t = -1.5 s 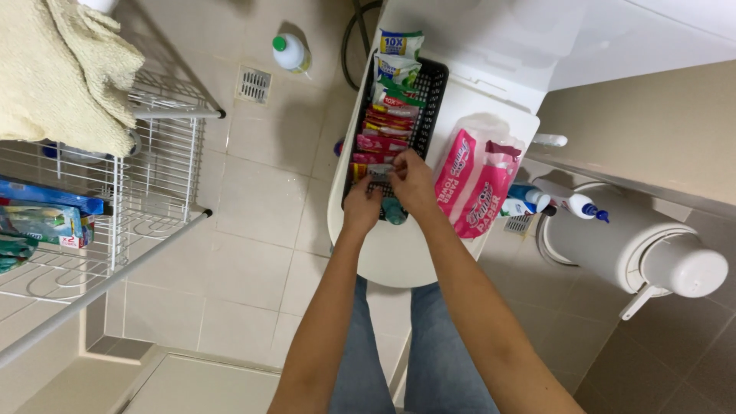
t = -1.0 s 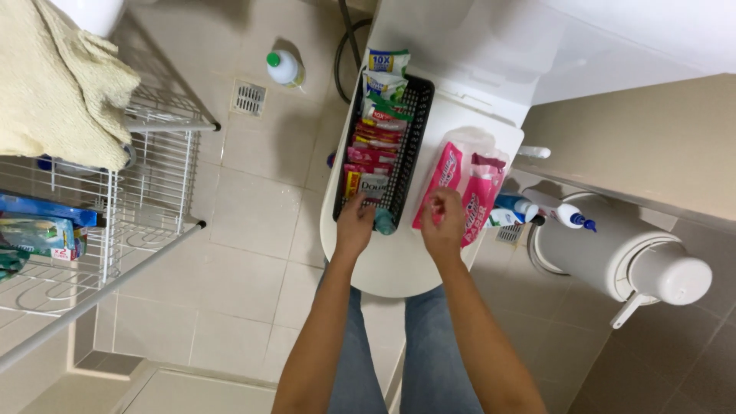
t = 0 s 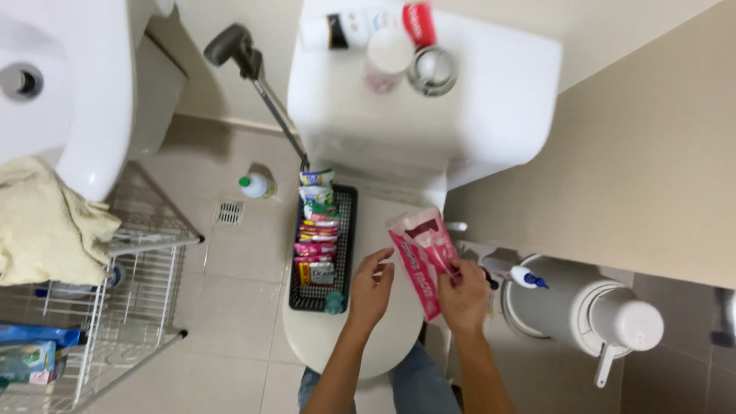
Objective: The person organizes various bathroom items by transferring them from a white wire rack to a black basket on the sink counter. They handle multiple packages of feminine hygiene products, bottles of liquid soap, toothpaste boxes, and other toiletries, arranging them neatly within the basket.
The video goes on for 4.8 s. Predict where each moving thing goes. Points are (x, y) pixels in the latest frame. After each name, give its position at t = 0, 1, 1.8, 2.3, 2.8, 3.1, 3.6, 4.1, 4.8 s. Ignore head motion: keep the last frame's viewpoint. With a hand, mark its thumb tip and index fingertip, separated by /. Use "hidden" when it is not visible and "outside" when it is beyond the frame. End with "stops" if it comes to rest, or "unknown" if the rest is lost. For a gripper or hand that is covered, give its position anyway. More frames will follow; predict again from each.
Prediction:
pink paper towel pack: (425, 259) (528, 64) (521, 137) hidden hidden hidden hidden hidden hidden
left hand: (391, 267)/(393, 250) (477, 158)/(451, 121) outside outside outside outside outside outside outside
right hand: (446, 277)/(449, 266) (493, 138)/(523, 81) outside outside outside outside outside outside outside

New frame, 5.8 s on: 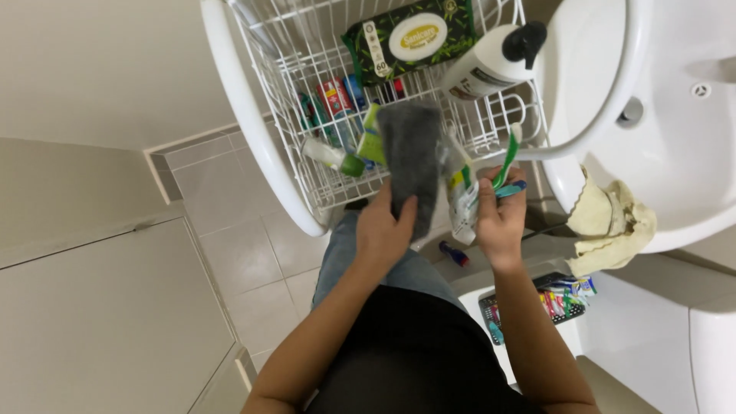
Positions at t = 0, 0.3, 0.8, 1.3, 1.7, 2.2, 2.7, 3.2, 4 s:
dark gray cloth: (411, 161) (430, 223) (449, 313) (495, 396) (540, 395) (530, 341) (531, 353) stops
Schick razor pack: (460, 184) (459, 284) outside outside outside (552, 374) (546, 369) (555, 375) (553, 368)
green and blue toothbrushes: (506, 167) (476, 277) (486, 398) outside outside (550, 366) (549, 366) (543, 357) (544, 347)
left hand: (415, 201)/(397, 178) (446, 281)/(416, 224) (421, 335)/(420, 308) (444, 396)/(444, 370) (500, 393)/(498, 372) (484, 347)/(484, 322) (479, 354)/(474, 332) (495, 351)/(499, 337) (490, 340)/(492, 330)
right hand: (483, 180)/(484, 179) (460, 233)/(461, 229) (449, 328)/(456, 324) outside outside (505, 348)/(503, 348) (505, 354)/(507, 354) (491, 343)/(496, 351) (498, 344)/(504, 347)

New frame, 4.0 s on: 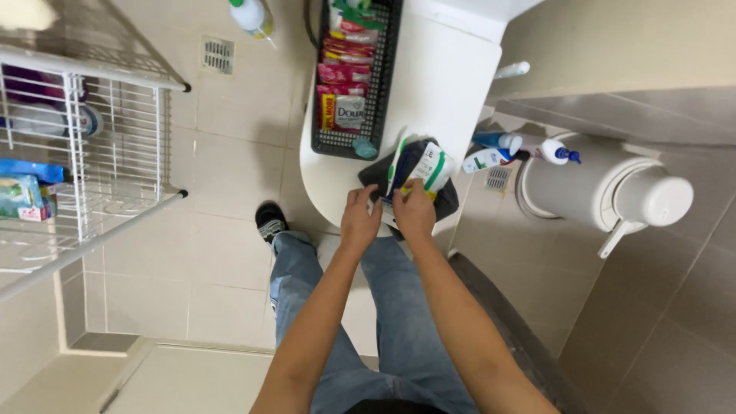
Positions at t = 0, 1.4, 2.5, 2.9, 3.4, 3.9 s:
Schick razor pack: (420, 175) (403, 242) stops
left hand: (378, 202)/(375, 187) outside outside outside outside outside
right hand: (397, 193)/(407, 189) outside outside outside outside outside

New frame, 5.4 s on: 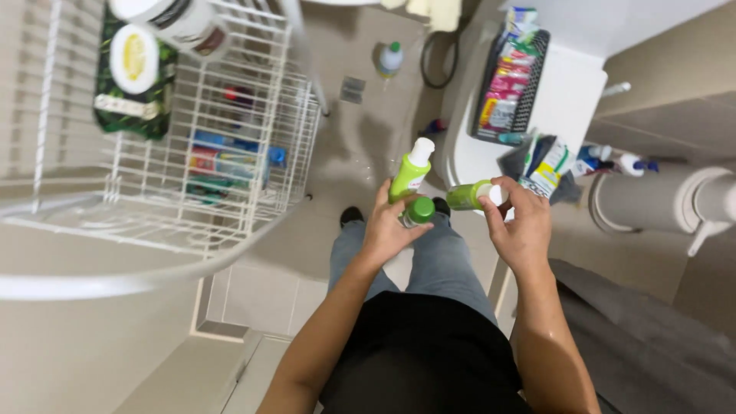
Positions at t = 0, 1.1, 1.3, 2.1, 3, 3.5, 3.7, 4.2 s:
lime green bottle with white cap: (475, 195) (520, 181) (521, 180) (622, 145) (580, 154) (568, 134) stops
lime green bottle with white cap: (411, 170) (498, 174) (495, 171) hidden (505, 175) stops
small clear bottle with green cap: (417, 212) (484, 209) (482, 207) (571, 172) (554, 157) (549, 134) stops
left hand: (433, 230)/(423, 196) (504, 213)/(492, 195) (504, 212)/(491, 194) (569, 183)/(584, 154) (564, 158)/(555, 141) (581, 159)/(575, 137) (538, 164)/(534, 146) (316, 155)/(300, 146)
right hand: (479, 198)/(493, 180) (512, 193)/(519, 184) (507, 192)/(523, 178) (614, 155)/(644, 134) (579, 157)/(599, 139) (596, 155)/(607, 142) (552, 161)/(552, 148) (350, 152)/(347, 133)

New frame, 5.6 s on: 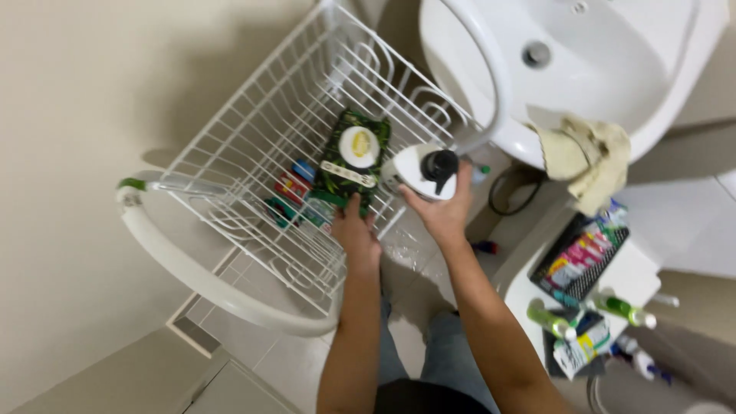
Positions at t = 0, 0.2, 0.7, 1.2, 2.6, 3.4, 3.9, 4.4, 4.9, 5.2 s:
dark green wet wipes pack: (353, 159) (343, 181) (543, 286) (651, 307) (619, 290) (604, 288) stops
white bottle with black pump: (422, 170) (432, 196) (609, 320) outside outside (701, 294) stops
left hand: (354, 189)/(349, 196) (341, 205)/(335, 213) (517, 317)/(503, 285) (603, 310)/(603, 307) (635, 327)/(632, 300) (644, 332)/(636, 312) (527, 350)/(517, 326) (426, 360)/(412, 339) (389, 361)/(378, 340) (389, 325)/(382, 310)
right hand: (397, 189)/(445, 160) (407, 217)/(460, 189) (575, 337)/(650, 318) outside (705, 298)/outside (678, 322)/(721, 325) (599, 370)/(607, 352) (473, 359)/(473, 340) (431, 352)/(432, 335) (421, 300)/(421, 291)

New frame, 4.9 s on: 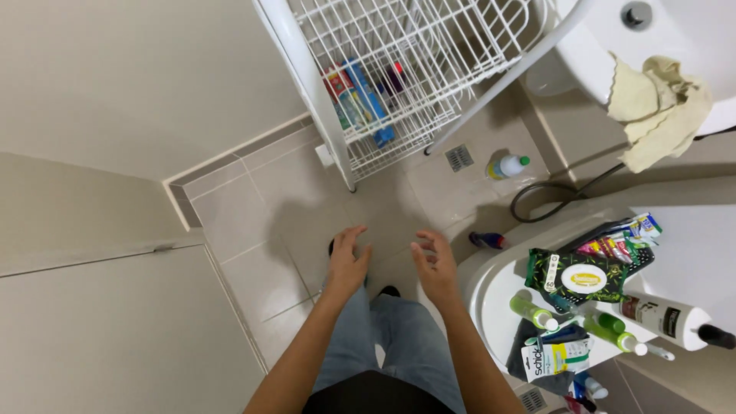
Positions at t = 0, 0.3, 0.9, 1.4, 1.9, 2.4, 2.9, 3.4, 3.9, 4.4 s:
bunch of toothpaste and toothbrush packs: (359, 101) (359, 101) (359, 101) (359, 101) (347, 80) (347, 78) (343, 89) (331, 105) (332, 118) (345, 128)
left hand: (369, 243)/(364, 226) (377, 224)/(374, 211) (370, 170)/(369, 155) (365, 143)/(361, 127) (360, 112)/(344, 91) (366, 104)/(346, 87) (364, 102)/(332, 96) (352, 117)/(323, 121) (352, 131)/(329, 125) (363, 143)/(346, 138)
right hand: (412, 245)/(417, 234) (415, 212)/(417, 207) (389, 165)/(390, 158) (367, 137)/(370, 125) (359, 118)/(364, 88) (360, 115)/(358, 87) (351, 117)/(361, 88) (357, 138)/(355, 109) (363, 136)/(354, 120) (368, 140)/(365, 131)

